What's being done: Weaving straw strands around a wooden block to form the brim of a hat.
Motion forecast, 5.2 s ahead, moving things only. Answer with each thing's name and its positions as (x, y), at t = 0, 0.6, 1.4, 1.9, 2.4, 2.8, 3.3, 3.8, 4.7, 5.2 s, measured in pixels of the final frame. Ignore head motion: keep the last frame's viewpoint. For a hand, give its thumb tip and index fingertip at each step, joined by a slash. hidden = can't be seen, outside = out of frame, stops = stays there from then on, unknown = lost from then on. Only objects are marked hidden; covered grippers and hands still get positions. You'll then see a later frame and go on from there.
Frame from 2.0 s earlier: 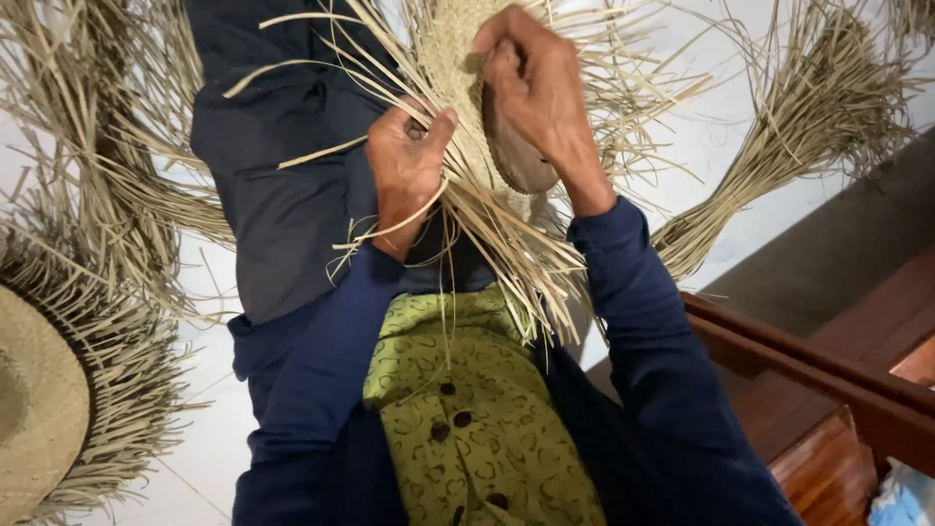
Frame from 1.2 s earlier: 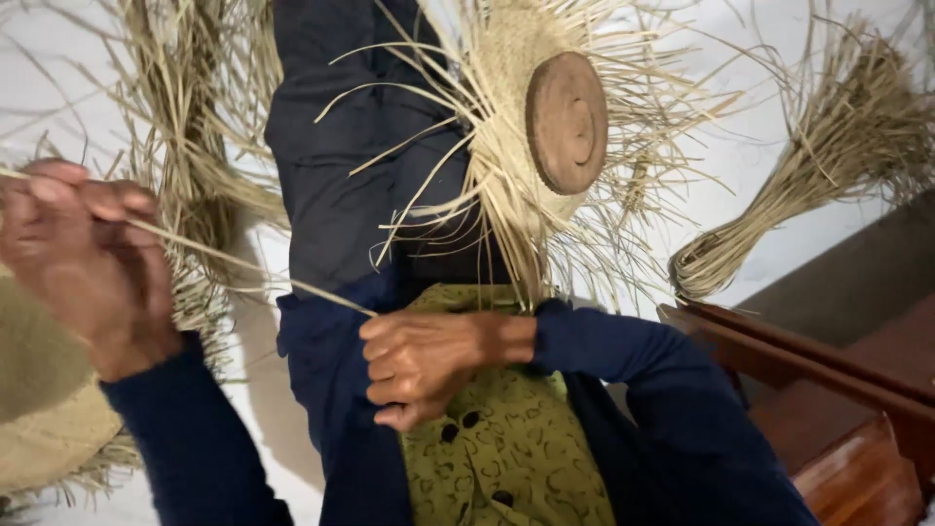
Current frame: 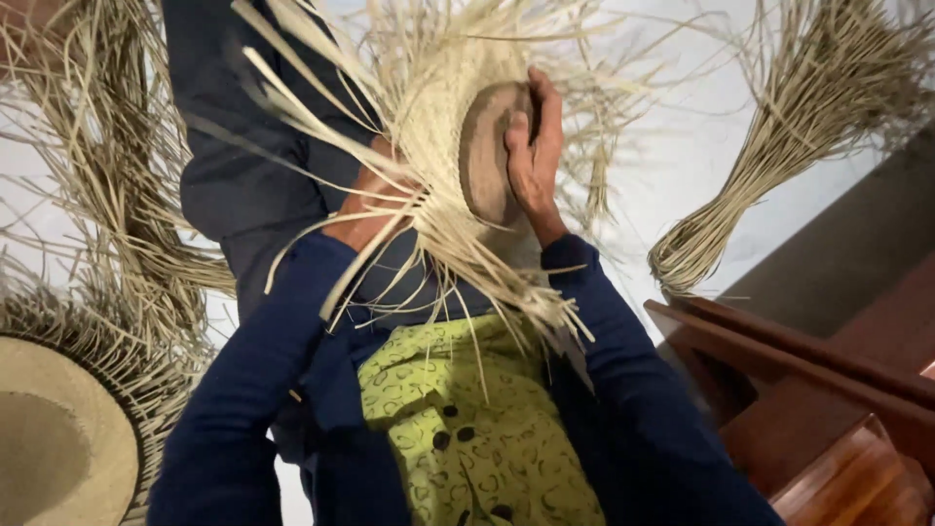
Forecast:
partly woven straw hat on wooden block: (470, 143) (455, 134) (450, 130) (447, 135) (454, 148) (452, 151) (448, 135) stops
left hand: (396, 171)/(403, 141) (348, 228)/(349, 205) (413, 188)/(407, 175) (408, 186)/(401, 178) (404, 209)/(398, 190) (391, 206)/(388, 206) (386, 204)/(390, 211) (388, 207)/(390, 214) (391, 201)/(391, 197) (388, 194)/(398, 191)
right hand: (514, 120)/(529, 74) (490, 160)/(475, 132) (410, 178)/(405, 169) (424, 178)/(434, 180) (353, 283)/(362, 293) (360, 306)/(355, 305) (440, 191)/(409, 186) (397, 194)/(401, 201) (369, 171)/(384, 164) (408, 209)/(406, 206)

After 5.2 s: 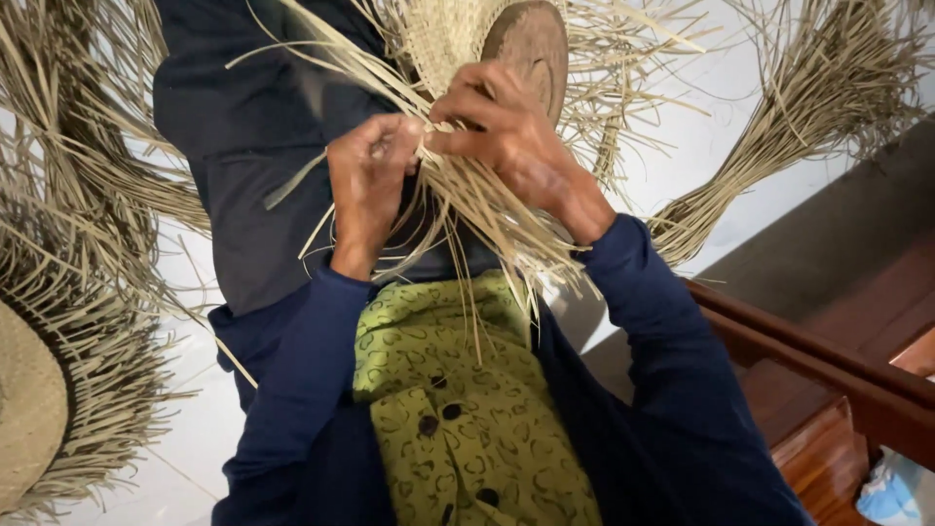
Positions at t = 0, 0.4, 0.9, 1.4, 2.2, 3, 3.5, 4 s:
left hand: (413, 133)/(422, 131) (415, 138)/(419, 132) (418, 139)/(417, 139) (420, 139)/(419, 142) (430, 135)/(429, 131) (445, 122)/(440, 116) (444, 127)/(446, 129) (443, 124)/(434, 152)
right hand: (434, 154)/(431, 150) (416, 121)/(427, 122) (427, 141)/(426, 129) (420, 154)/(408, 130) (425, 109)/(440, 112) (436, 93)/(442, 94) (471, 127)/(480, 140) (441, 87)/(431, 84)

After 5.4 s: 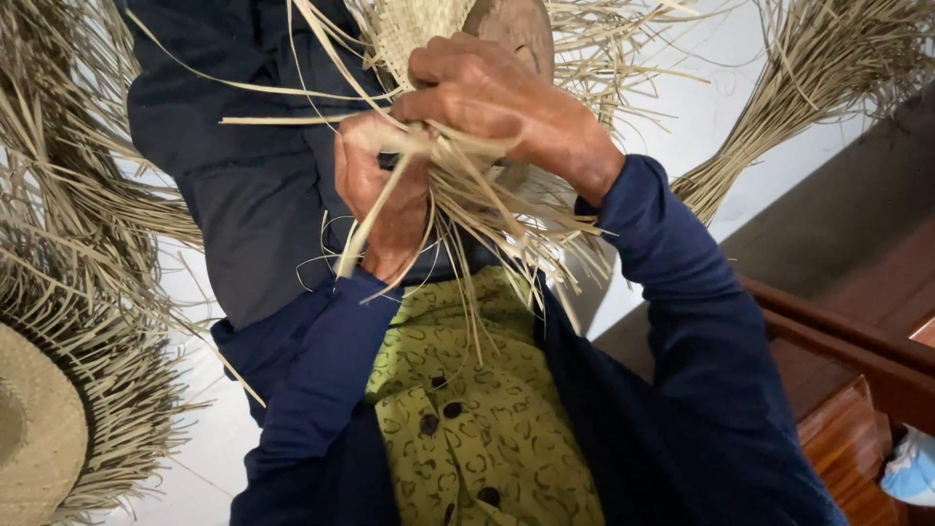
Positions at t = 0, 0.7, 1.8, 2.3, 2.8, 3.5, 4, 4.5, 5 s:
left hand: (431, 135)/(411, 145) (429, 123)/(423, 108) (405, 135)/(393, 143) (399, 142)/(397, 115) (390, 147)/(394, 145) (402, 143)/(403, 138) (400, 136)/(403, 136) (407, 137)/(402, 142) (399, 127)/(407, 127)
right hand: (397, 138)/(415, 116) (435, 83)/(433, 77) (364, 245)/(359, 239) (386, 247)/(381, 242) (464, 123)/(424, 101) (403, 133)/(388, 123) (402, 125)/(413, 121) (396, 89)/(402, 106) (420, 126)/(405, 128)

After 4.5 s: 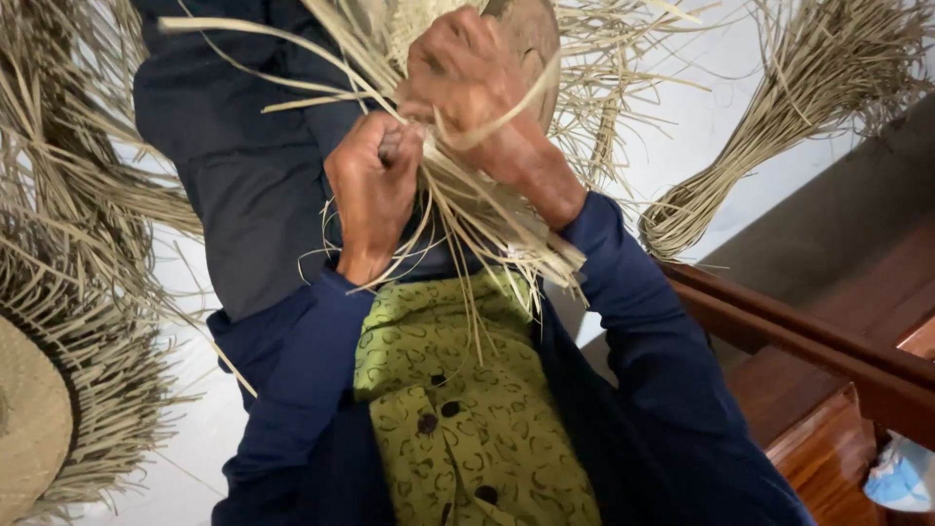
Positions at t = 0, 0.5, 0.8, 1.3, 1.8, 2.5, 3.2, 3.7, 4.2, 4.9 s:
left hand: (417, 137)/(412, 142) (409, 126)/(417, 127) (413, 122)/(413, 149) (426, 128)/(415, 138) (425, 128)/(410, 136) (419, 124)/(420, 115) (424, 120)/(420, 101) (423, 119)/(431, 114) (428, 120)/(422, 104) (399, 139)/(399, 151)
right hand: (409, 89)/(414, 106) (431, 127)/(416, 128) (433, 136)/(430, 130) (405, 90)/(428, 99) (423, 124)/(432, 108) (459, 162)/(439, 142) (418, 74)/(421, 70) (474, 148)/(452, 151) (435, 126)/(434, 129) (476, 113)/(439, 116)

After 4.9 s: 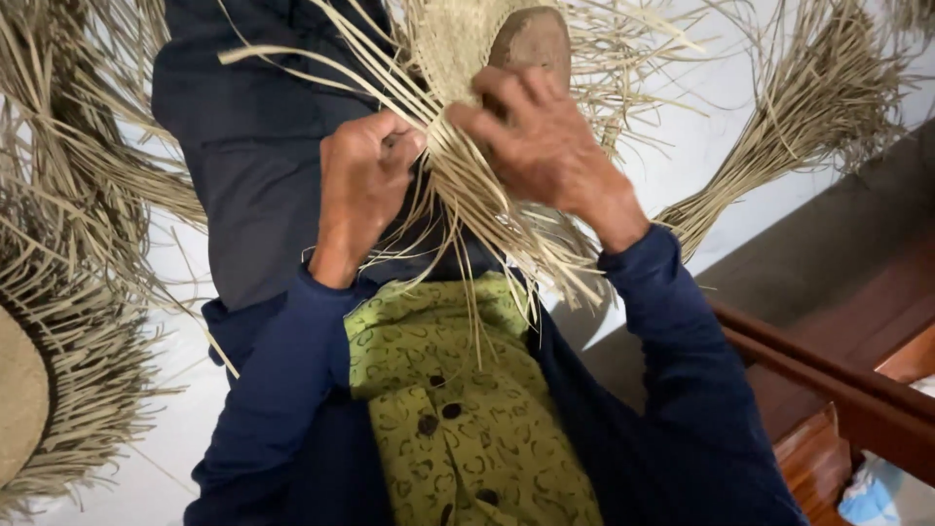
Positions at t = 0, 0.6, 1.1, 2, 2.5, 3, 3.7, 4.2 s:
left hand: (418, 140)/(416, 151) (423, 140)/(431, 136) (420, 141)/(427, 127) (430, 131)/(428, 129) (436, 119)/(420, 127) (436, 109)/(427, 130) (440, 110)/(418, 146) (249, 7)/(246, 2)
right hand: (491, 120)/(456, 120) (461, 157)/(439, 153) (438, 118)/(431, 123) (455, 133)/(443, 125) (428, 69)/(428, 63) (461, 127)/(453, 126) (444, 164)/(444, 155) (444, 181)/(438, 163)

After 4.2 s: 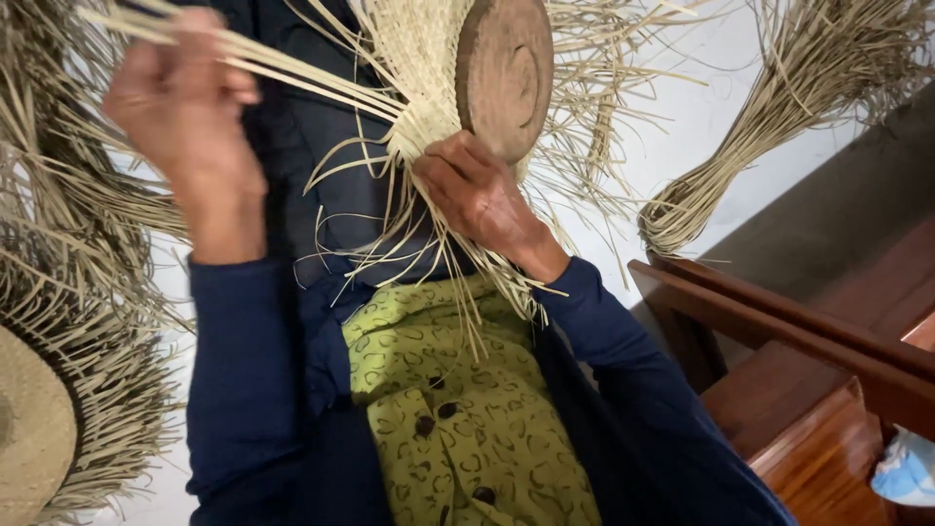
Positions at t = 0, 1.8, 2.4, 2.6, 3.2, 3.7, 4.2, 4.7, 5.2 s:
single straw strand: hidden (264, 260) (374, 154) (399, 140) (366, 135) (353, 127) hidden hidden hidden
left hand: (199, 24)/(196, 19) (320, 231)/(313, 215) (374, 168)/(377, 154) (381, 149)/(387, 143) (303, 130)/(301, 135) (305, 175)/(307, 163) (398, 138)/(396, 119) (397, 121)/(386, 112) (394, 134)/(377, 114)
right hand: (421, 180)/(411, 163) (362, 197)/(342, 181) (467, 113)/(451, 106) (417, 146)/(426, 160) (435, 153)/(438, 160) (419, 111)/(433, 117) (426, 104)/(436, 115) (452, 80)/(431, 71) (403, 109)/(403, 97)

